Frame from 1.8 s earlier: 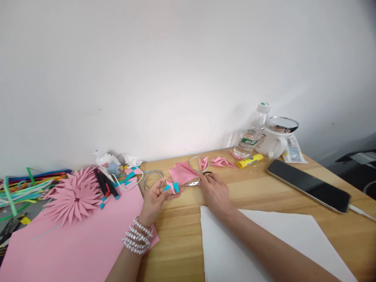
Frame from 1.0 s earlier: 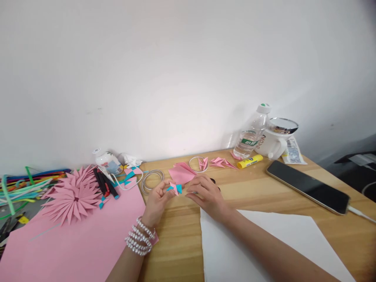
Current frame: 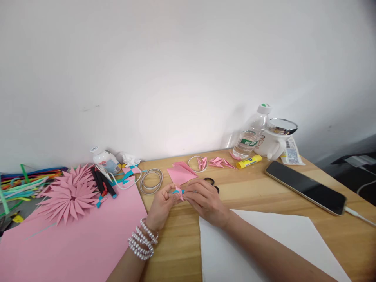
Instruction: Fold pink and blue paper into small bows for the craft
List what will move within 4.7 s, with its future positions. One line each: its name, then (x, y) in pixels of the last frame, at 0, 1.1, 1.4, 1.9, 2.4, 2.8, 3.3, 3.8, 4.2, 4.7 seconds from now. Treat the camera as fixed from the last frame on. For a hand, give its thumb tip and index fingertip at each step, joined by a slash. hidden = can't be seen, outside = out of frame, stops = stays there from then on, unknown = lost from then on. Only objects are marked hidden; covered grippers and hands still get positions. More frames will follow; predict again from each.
right hand: (188, 197)/(183, 199) (188, 191)/(189, 190) (187, 192)/(190, 189) (186, 193)/(190, 190) (187, 194)/(188, 189) (185, 192)/(184, 190) (184, 194)/(181, 192) (183, 195)/(180, 193) (183, 194)/(186, 192) (187, 194)/(187, 193)

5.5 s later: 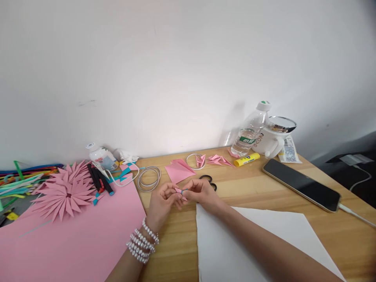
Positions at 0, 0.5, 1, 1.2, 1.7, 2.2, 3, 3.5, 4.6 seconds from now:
right hand: (183, 194)/(184, 194) (184, 194)/(186, 195) (183, 192)/(181, 190) (183, 195)/(183, 196) (183, 194)/(184, 193) (182, 191)/(183, 192) (187, 185)/(185, 189) (183, 189)/(184, 193) (183, 192)/(182, 189)

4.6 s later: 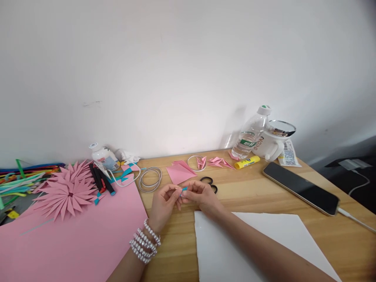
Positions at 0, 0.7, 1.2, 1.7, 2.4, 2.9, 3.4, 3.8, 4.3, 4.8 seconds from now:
small pink and blue paper bow: (183, 190) (182, 197) (180, 187) (181, 192) (182, 191) (181, 196) (181, 189) (177, 191) stops
left hand: (183, 190)/(183, 192) (183, 191)/(182, 196) (185, 190)/(182, 192) (183, 195)/(183, 199) (183, 188)/(184, 194) (190, 197)/(181, 200) (182, 187)/(182, 192) (184, 190)/(181, 195) (182, 189)/(180, 189) (183, 191)/(182, 191)
right hand: (185, 193)/(184, 190) (182, 196)/(186, 198) (184, 188)/(185, 190) (185, 190)/(188, 200) (186, 186)/(187, 193) (186, 192)/(188, 199) (182, 192)/(184, 195) (183, 196)/(192, 203) (185, 189)/(185, 195) (183, 193)/(187, 197)

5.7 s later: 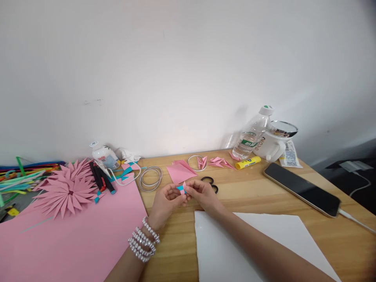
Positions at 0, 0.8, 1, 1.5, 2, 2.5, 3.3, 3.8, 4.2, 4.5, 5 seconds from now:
left hand: (188, 195)/(185, 190) (176, 186)/(181, 179) (187, 202)/(183, 184) (188, 199)/(183, 189) (189, 198)/(186, 185) (185, 196)/(182, 185) (185, 197)/(179, 187) (179, 189)/(178, 186) (180, 191)/(178, 189) (181, 192)/(178, 190) (180, 190)/(176, 187)

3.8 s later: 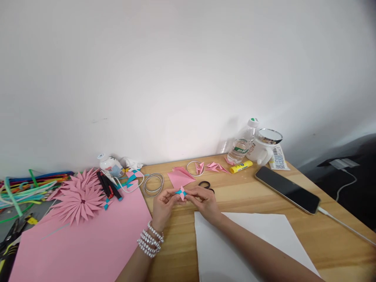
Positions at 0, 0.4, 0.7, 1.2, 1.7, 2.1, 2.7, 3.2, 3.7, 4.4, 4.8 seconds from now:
small pink and blue paper bow: (182, 193) (182, 195) (182, 196) (181, 193) (181, 194) (182, 195) (179, 192) (185, 182) (188, 177) (132, 212) (102, 235)
left hand: (181, 195)/(180, 192) (181, 197)/(180, 195) (182, 198)/(180, 196) (181, 196)/(178, 193) (177, 194)/(177, 192) (181, 194)/(181, 197) (173, 189)/(176, 195) (214, 262)/(211, 250) (214, 263)/(214, 253) (169, 279)/outside (156, 240)/(164, 237)
right hand: (188, 197)/(184, 193) (188, 198)/(183, 193) (187, 199)/(183, 198) (186, 197)/(183, 191) (186, 196)/(185, 196) (186, 196)/(185, 193) (184, 196)/(185, 195) (190, 191)/(189, 188) (197, 186)/(196, 192) (143, 216)/(136, 207) (202, 224)/(196, 225)

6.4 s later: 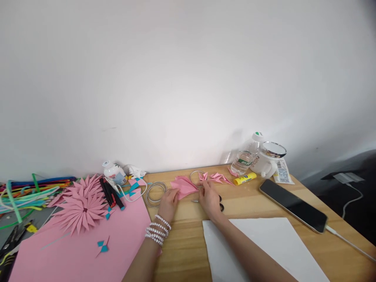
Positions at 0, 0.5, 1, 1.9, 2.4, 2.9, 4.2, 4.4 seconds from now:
small pink paper square: (184, 186) (181, 183) (192, 190) (186, 205) stops
white paper star: (111, 183) (111, 183) (111, 183) (111, 183) (111, 183) hidden (112, 193) (122, 201)
left hand: (176, 194)/(182, 191) (173, 191)/(179, 191) (182, 197)/(191, 199) (178, 206)/(187, 207) (150, 192)/(151, 185) unknown
right hand: (204, 190)/(198, 186) (197, 184)/(195, 191) (196, 187)/(193, 189) (193, 199)/(190, 195) (194, 197)/(193, 192) (193, 199)/(191, 195) (193, 198)/(191, 195) (192, 201)/(191, 193)

